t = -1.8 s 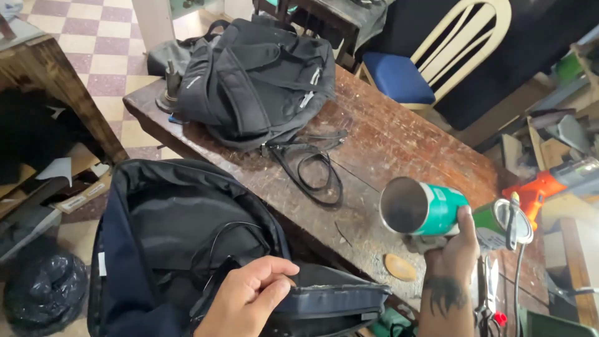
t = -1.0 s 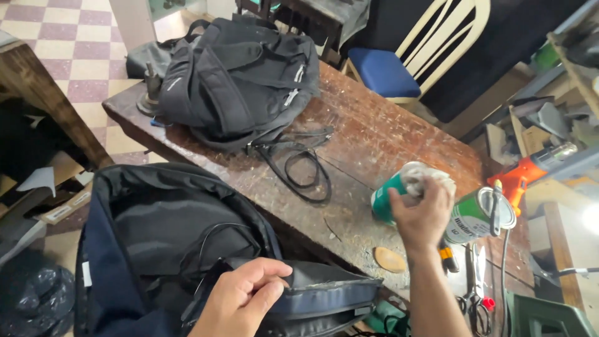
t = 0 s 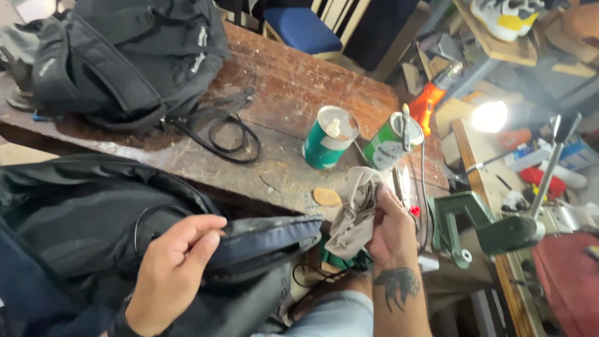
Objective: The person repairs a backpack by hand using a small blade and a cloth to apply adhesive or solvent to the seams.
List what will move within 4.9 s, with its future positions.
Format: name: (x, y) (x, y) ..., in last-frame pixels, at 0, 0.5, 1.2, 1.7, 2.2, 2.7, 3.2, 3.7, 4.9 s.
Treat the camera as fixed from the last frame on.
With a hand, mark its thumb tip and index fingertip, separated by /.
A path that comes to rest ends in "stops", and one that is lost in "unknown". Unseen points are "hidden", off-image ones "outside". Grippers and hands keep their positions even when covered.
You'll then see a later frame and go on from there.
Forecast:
navy blue backpack: (131, 262) (148, 295) (148, 295) (142, 295) (145, 294) (145, 293) (145, 296) (144, 297) (147, 293)
off-white cloth rag: (356, 212) (300, 247) (286, 248) (279, 245) (286, 245) (284, 246) (280, 248) (275, 256) (312, 238)
left hand: (213, 236)/(224, 224) (249, 237)/(260, 223) (247, 244)/(253, 225) (246, 243)/(254, 224) (249, 243)/(260, 228) (248, 245)/(261, 230) (251, 242)/(266, 229) (249, 247)/(261, 230) (228, 245)/(239, 227)
right hand: (380, 189)/(372, 179) (270, 258)/(279, 255) (267, 258)/(270, 260) (259, 259)/(261, 260) (272, 258)/(267, 261) (272, 264)/(263, 265) (262, 267)/(255, 271) (257, 272)/(253, 277) (312, 243)/(305, 240)

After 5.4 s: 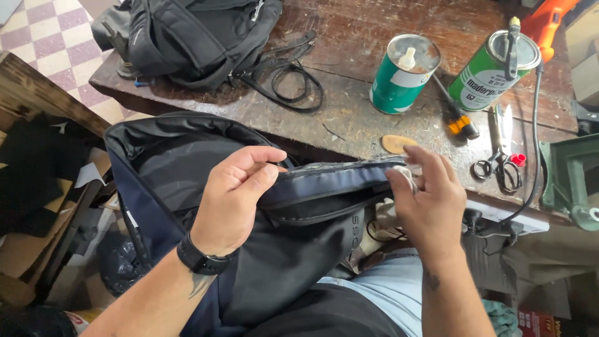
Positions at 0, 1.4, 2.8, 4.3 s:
navy blue backpack: (234, 229) (243, 206) (240, 204) (235, 212)
off-white cloth rag: (393, 201) (401, 229) (334, 156) (301, 154)
left hand: (274, 168)/(284, 157) (317, 161)/(318, 166) (327, 141)/(329, 147) (287, 179)/(298, 175)
right hand: (393, 172)/(407, 149) (423, 173)/(416, 178) (322, 174)/(319, 167) (313, 179)/(305, 178)

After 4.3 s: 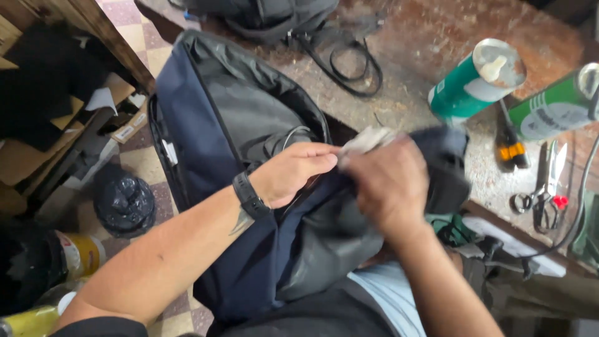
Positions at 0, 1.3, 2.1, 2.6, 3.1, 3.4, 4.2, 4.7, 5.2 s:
navy blue backpack: (271, 183) (273, 182) (273, 186) (264, 175) (271, 181) (271, 179) (277, 185) (281, 189) (278, 185)
off-white cloth rag: (368, 142) (350, 179) (330, 208) (519, 178) (496, 178) stops
left hand: (334, 162)/(346, 161) (324, 195)/(358, 154) (313, 190)/(343, 160) (319, 154)/(323, 114) (322, 152)/(318, 117) (326, 144)/(327, 110) (367, 146)/(374, 101) (420, 147)/(429, 126) (380, 176)/(365, 109)
right hand: (365, 170)/(355, 167) (326, 211)/(313, 196) (315, 242)/(300, 231) (584, 163)/(579, 150) (439, 295)/(450, 290) (424, 321)/(424, 320) (415, 317)/(419, 314) (416, 313)/(420, 319) (413, 262)/(428, 244)

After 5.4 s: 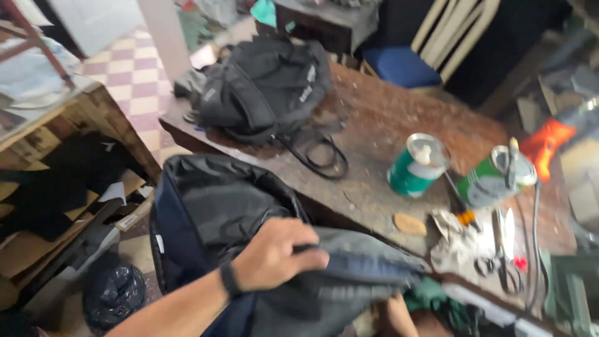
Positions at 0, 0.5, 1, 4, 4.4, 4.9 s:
navy blue backpack: (257, 262) (248, 273) (226, 279) hidden (276, 210) (271, 206)
right hand: (379, 295)/(377, 297) (272, 229)/(293, 199) (307, 199)/(304, 188) (412, 220)/(417, 205) (407, 181)/(408, 179) (389, 180)/(398, 172)

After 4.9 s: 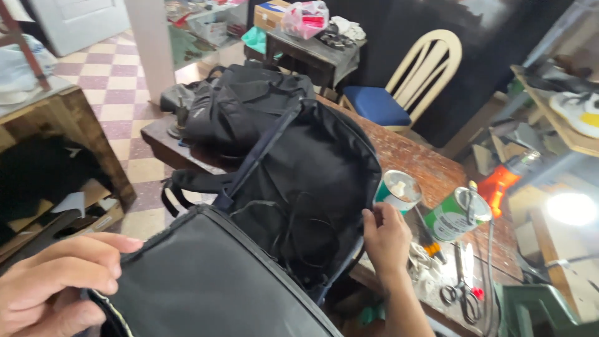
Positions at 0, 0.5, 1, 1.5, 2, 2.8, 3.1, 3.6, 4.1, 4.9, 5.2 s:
navy blue backpack: (257, 234) (289, 217) (291, 233) (296, 231) (300, 230) (317, 220) stops
left hand: (97, 305)/(115, 286) (248, 147)/(239, 156) (342, 203)/(331, 206) (343, 205)/(338, 213) (338, 197)/(330, 204) (380, 216)/(379, 220) (386, 221)/(380, 225) (389, 226)/(379, 225) (380, 216)/(365, 225) (376, 219)/(364, 229) (372, 216)/(363, 230)
right hand: (366, 214)/(375, 207) (382, 313)/(383, 260) (376, 228)/(368, 227) (383, 226)/(375, 227) (414, 245)/(404, 228) (404, 234)/(402, 225) (390, 238)/(397, 234) (397, 237)/(390, 238) (375, 245)/(377, 237) (377, 244)/(384, 236) (378, 241)/(384, 235)

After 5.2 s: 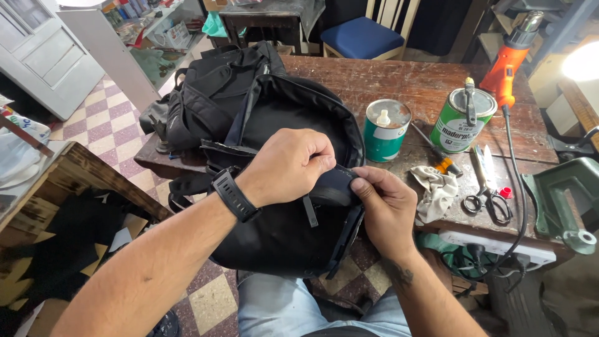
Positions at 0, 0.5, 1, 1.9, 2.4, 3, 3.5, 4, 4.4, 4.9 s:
navy blue backpack: (281, 180) (285, 180) (286, 179) (294, 166) (295, 162) (296, 163) (293, 163) stops
tan oval rubber piece: hidden hidden hidden (397, 179) (397, 179) (397, 179) (397, 179) (392, 181) (388, 183) (359, 200)
left hand: (330, 155)/(325, 172) (343, 167)/(338, 177) (332, 165)/(329, 183) (345, 171)/(345, 182) (348, 171)/(346, 182) (346, 179)/(347, 185) (347, 185)/(350, 190) (346, 185)/(348, 190) (349, 184)/(351, 190) (353, 191)/(355, 196)
right hand: (352, 177)/(357, 169) (353, 179)/(361, 169) (354, 180)/(349, 182) (361, 177)/(360, 179) (366, 176)/(360, 182) (362, 176)/(356, 178) (353, 191)/(355, 177) (377, 183)/(373, 172) (390, 186)/(393, 176) (376, 195)/(362, 192)

